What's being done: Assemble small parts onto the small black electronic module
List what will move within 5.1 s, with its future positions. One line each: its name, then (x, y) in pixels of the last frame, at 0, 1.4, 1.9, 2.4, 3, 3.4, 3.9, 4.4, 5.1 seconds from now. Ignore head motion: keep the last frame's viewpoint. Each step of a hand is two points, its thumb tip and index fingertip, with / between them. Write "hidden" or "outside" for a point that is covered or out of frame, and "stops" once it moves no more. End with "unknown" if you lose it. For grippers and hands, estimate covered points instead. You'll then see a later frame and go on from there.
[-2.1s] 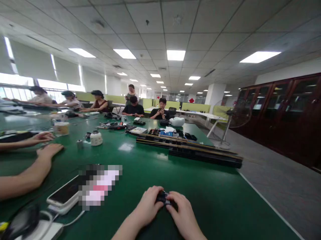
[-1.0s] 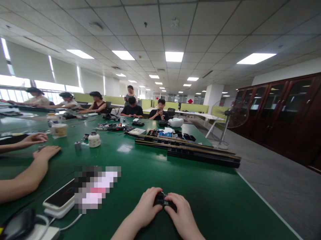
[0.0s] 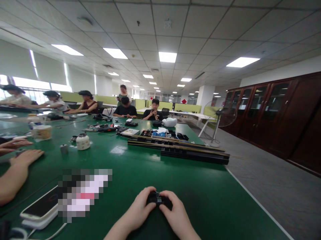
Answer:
small dark plastic part: hidden hidden (163, 198) (163, 196) (185, 184) (191, 184) (170, 196) (159, 196) hidden
right hand: (164, 207)/(159, 195) (163, 208)/(159, 199) (162, 207)/(159, 201) (165, 200)/(162, 195) (184, 185)/(186, 179) (191, 185)/(191, 179) (171, 198)/(169, 191) (162, 203)/(159, 196) (160, 209)/(157, 200)

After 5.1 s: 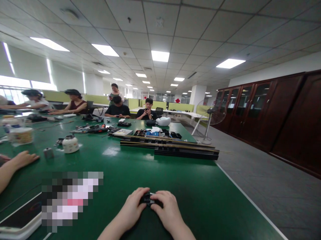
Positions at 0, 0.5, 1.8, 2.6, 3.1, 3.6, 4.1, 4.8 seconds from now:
small black electronic module: (147, 199) (148, 198) (150, 193) (148, 198) stops
left hand: (143, 205)/(151, 191) (142, 205)/(149, 191) (147, 199)/(149, 184) (144, 206)/(150, 194) stops
right hand: (153, 206)/(150, 198) (156, 203)/(152, 197) (157, 197)/(155, 189) (158, 205)/(154, 193) (158, 205)/(153, 194) (155, 207)/(152, 195) (154, 206)/(151, 199) (156, 198)/(153, 194)

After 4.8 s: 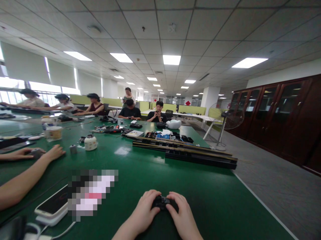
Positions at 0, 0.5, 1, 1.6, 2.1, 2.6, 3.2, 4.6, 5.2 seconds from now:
small dark plastic part: (168, 200) (186, 190) (198, 187) (166, 201) hidden hidden hidden hidden hidden
right hand: (169, 204)/(166, 200) (185, 191)/(187, 184) (195, 189)/(198, 184) (168, 205)/(164, 199) (167, 210)/(162, 203) (166, 209)/(161, 202) (166, 209)/(162, 204) (169, 208)/(167, 193) (168, 207)/(167, 195)

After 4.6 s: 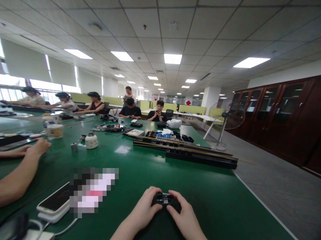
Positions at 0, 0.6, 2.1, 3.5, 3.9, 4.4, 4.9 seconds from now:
small dark plastic part: hidden hidden hidden (172, 198) (187, 189) (198, 187) (181, 195)
right hand: (170, 207)/(168, 192) (169, 206)/(168, 194) (168, 211)/(165, 201) (173, 202)/(171, 195) (189, 191)/(187, 185) (197, 188)/(199, 183) (182, 198)/(180, 191)

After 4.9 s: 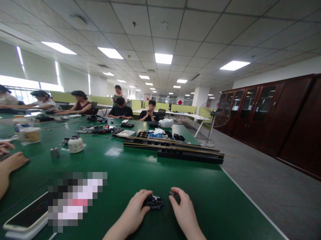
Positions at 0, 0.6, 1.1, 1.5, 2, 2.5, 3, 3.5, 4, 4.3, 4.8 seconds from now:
small black electronic module: (154, 202) (151, 202) (149, 202) (149, 202) (150, 203) (149, 202) (151, 201) (150, 202) (152, 202) (153, 196) (154, 194)
small dark plastic part: (172, 193) (156, 200) hidden hidden hidden hidden hidden hidden hidden hidden hidden
left hand: (146, 209)/(153, 194) (146, 209)/(153, 195) (145, 208)/(153, 194) (145, 208)/(154, 195) (146, 208)/(154, 195) (145, 208)/(153, 195) (146, 208)/(153, 194) (146, 208)/(154, 195) (147, 208)/(153, 193) (153, 200)/(153, 183) (151, 190)/(151, 183)
right hand: (172, 196)/(171, 190) (158, 205)/(154, 200) (156, 209)/(152, 202) (156, 209)/(152, 202) (157, 208)/(152, 201) (157, 208)/(152, 201) (157, 209)/(153, 200) (158, 209)/(153, 203) (160, 210)/(155, 198) (160, 205)/(158, 193) (161, 202)/(159, 193)

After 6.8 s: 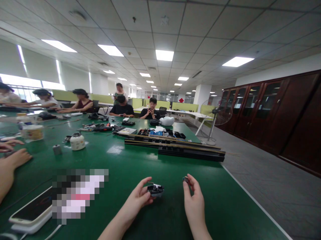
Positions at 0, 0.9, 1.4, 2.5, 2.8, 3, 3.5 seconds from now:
small dark plastic part: (185, 179) (182, 181) (166, 188) hidden hidden hidden hidden
left hand: (153, 192)/(151, 178) (153, 192)/(151, 178) (153, 192)/(152, 178) (156, 198)/(156, 184) (156, 198)/(156, 185) (155, 199)/(155, 185) (153, 196)/(154, 183)
right hand: (186, 182)/(187, 175) (182, 183)/(182, 176) (168, 192)/(167, 186) (159, 202)/(156, 197) (160, 203)/(156, 197) (159, 203)/(156, 199) (162, 203)/(159, 190)

